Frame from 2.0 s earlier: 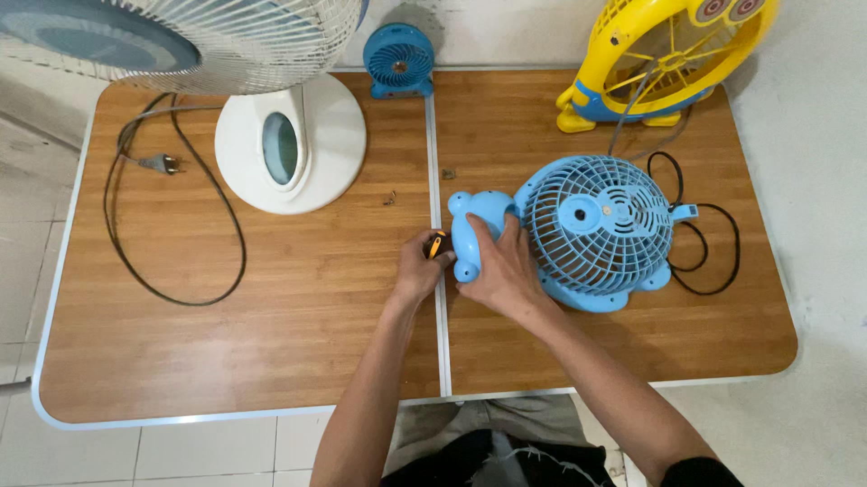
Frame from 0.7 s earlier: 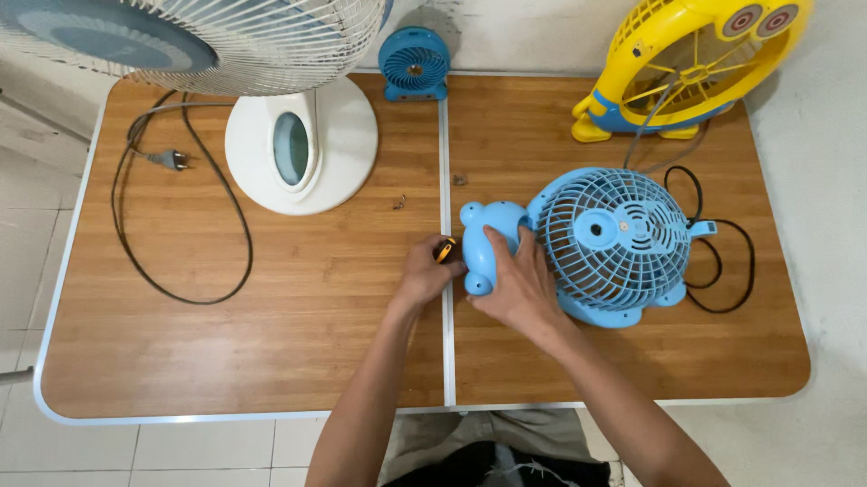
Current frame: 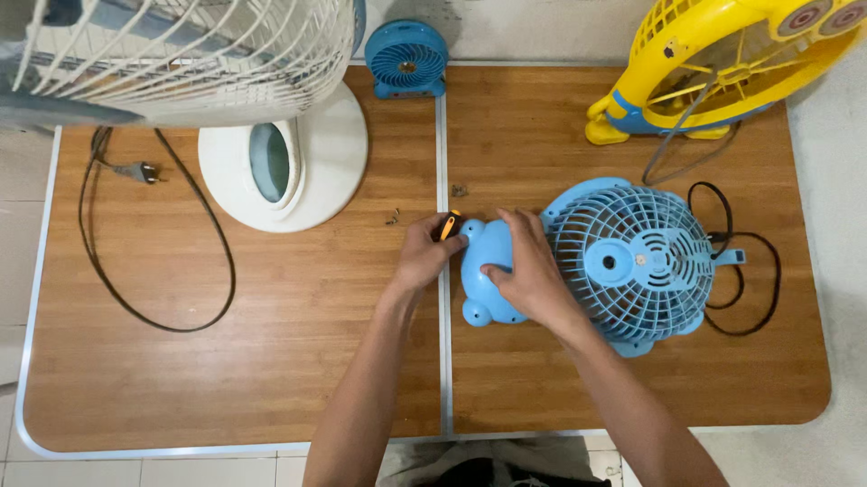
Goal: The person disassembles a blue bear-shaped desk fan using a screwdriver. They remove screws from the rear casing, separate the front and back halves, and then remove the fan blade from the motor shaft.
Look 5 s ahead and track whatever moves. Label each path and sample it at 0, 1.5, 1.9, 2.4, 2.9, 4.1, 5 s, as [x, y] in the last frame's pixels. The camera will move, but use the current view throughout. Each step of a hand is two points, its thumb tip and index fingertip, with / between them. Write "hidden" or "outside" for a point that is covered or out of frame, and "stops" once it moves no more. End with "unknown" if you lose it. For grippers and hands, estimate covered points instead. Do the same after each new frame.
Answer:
blue bear-shaped desk fan: [606, 266] [593, 289] [586, 272] [566, 260] [570, 270] [528, 274] [535, 283]
black and orange screwdriver: [447, 227] [553, 270] [516, 254] [490, 241] [500, 269] [464, 275] [471, 294]
left hand: [465, 241]/[465, 224] [581, 341]/[555, 255] [544, 283]/[518, 239] [500, 252]/[491, 229] [540, 303]/[501, 252] [496, 281]/[459, 263] [520, 333]/[471, 275]
right hand: [483, 268]/[502, 208] [651, 248]/[656, 218] [654, 271]/[662, 236] [629, 251]/[635, 204] [612, 253]/[613, 204] [537, 325]/[579, 261] [580, 272]/[589, 236]

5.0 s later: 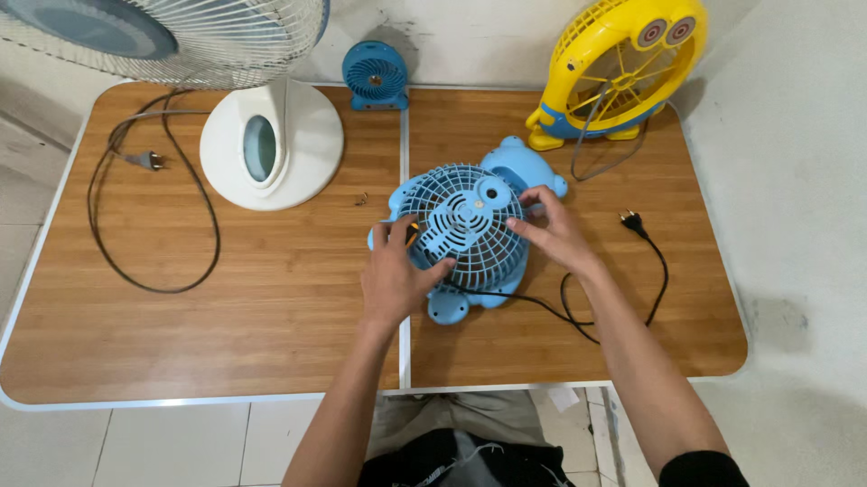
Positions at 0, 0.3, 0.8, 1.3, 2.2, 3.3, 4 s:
blue bear-shaped desk fan: [466, 225] [476, 221] [491, 195] [485, 187] [479, 181] [463, 178] [463, 178]
black and orange screwdriver: [412, 230] [415, 212] [408, 167] [398, 171] [386, 185] [575, 184] [572, 190]
left hand: [452, 265]/[412, 216] [445, 247]/[420, 195] [441, 191]/[406, 155] [424, 193]/[397, 154] [403, 191]/[392, 156] [569, 196]/[580, 174] [558, 199]/[580, 182]
right hand: [508, 226]/[518, 202] [511, 256]/[528, 208] [498, 230]/[539, 197] [494, 222]/[534, 191] [504, 229]/[533, 176] [562, 213]/[556, 203] [551, 212]/[553, 198]

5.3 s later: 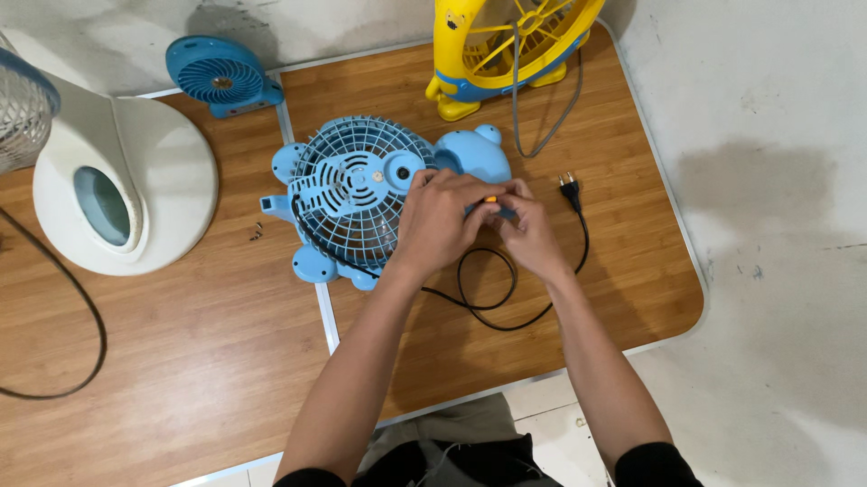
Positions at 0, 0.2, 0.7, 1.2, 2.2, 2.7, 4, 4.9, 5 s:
left hand: [493, 208]/[503, 190] [507, 213]/[493, 199] [485, 210]/[505, 183] [498, 211]/[496, 190] [507, 212]/[483, 199] [493, 209]/[506, 194] [512, 209]/[481, 194] [512, 213]/[476, 197] [506, 208]/[481, 195]

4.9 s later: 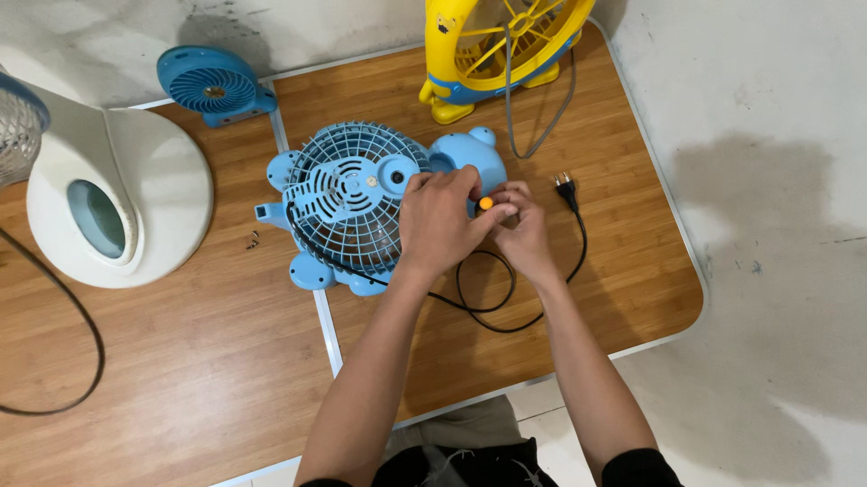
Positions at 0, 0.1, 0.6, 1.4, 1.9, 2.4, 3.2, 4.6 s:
black and orange screwdriver: [485, 206] [493, 196] [482, 202] [490, 196] [489, 197] [486, 194] [483, 196] [233, 278]
left hand: [510, 211]/[473, 196] [504, 206]/[479, 194] [500, 207]/[473, 195] [494, 208]/[491, 190] [490, 210]/[501, 181] [489, 206]/[493, 182] [486, 202]/[487, 180] [251, 269]/[242, 265]
right hand: [482, 221]/[487, 206] [485, 218]/[485, 202] [480, 225]/[486, 204] [477, 222]/[484, 197] [482, 220]/[484, 208] [503, 219]/[502, 202] [483, 229]/[488, 222] [282, 263]/[263, 232]

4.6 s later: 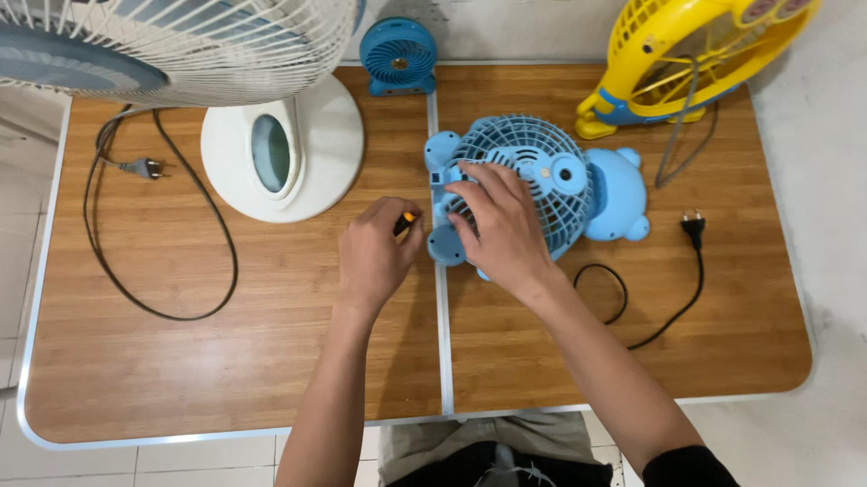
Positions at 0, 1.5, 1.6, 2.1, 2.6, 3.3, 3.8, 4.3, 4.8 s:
black and orange screwdriver: [404, 223] [435, 243] [435, 245] [433, 253] [433, 260] [416, 258] [443, 250] [458, 243] [459, 246]
left hand: [421, 219]/[414, 213] [463, 254]/[439, 224] [472, 272]/[429, 225] [465, 270]/[438, 229] [462, 275]/[438, 233] [424, 273]/[427, 238] [460, 259]/[455, 231] [468, 256]/[469, 226] [466, 260]/[463, 234]
right hand: [452, 220]/[451, 187] [510, 238]/[511, 210] [532, 241]/[572, 206] [521, 232]/[581, 159] [529, 276]/[573, 204] [529, 282]/[573, 208] [531, 259]/[566, 180] [476, 241]/[477, 223] [462, 249]/[465, 235]

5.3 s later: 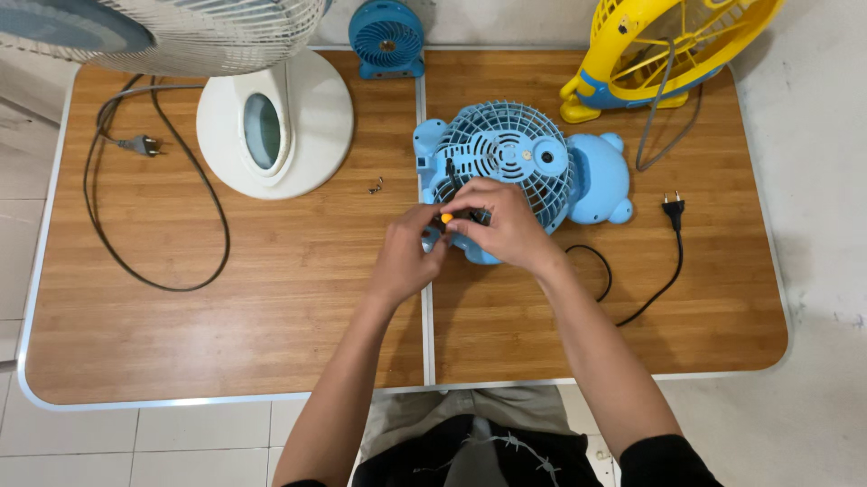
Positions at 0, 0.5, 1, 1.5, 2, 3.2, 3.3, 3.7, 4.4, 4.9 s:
left hand: [446, 237]/[448, 209] [451, 237]/[445, 220] [449, 234]/[434, 220] [443, 230]/[453, 207] [450, 228]/[440, 210] [455, 226]/[438, 210] [461, 230]/[445, 204] [449, 236]/[448, 215] [449, 231]/[456, 205] [454, 228]/[443, 211]

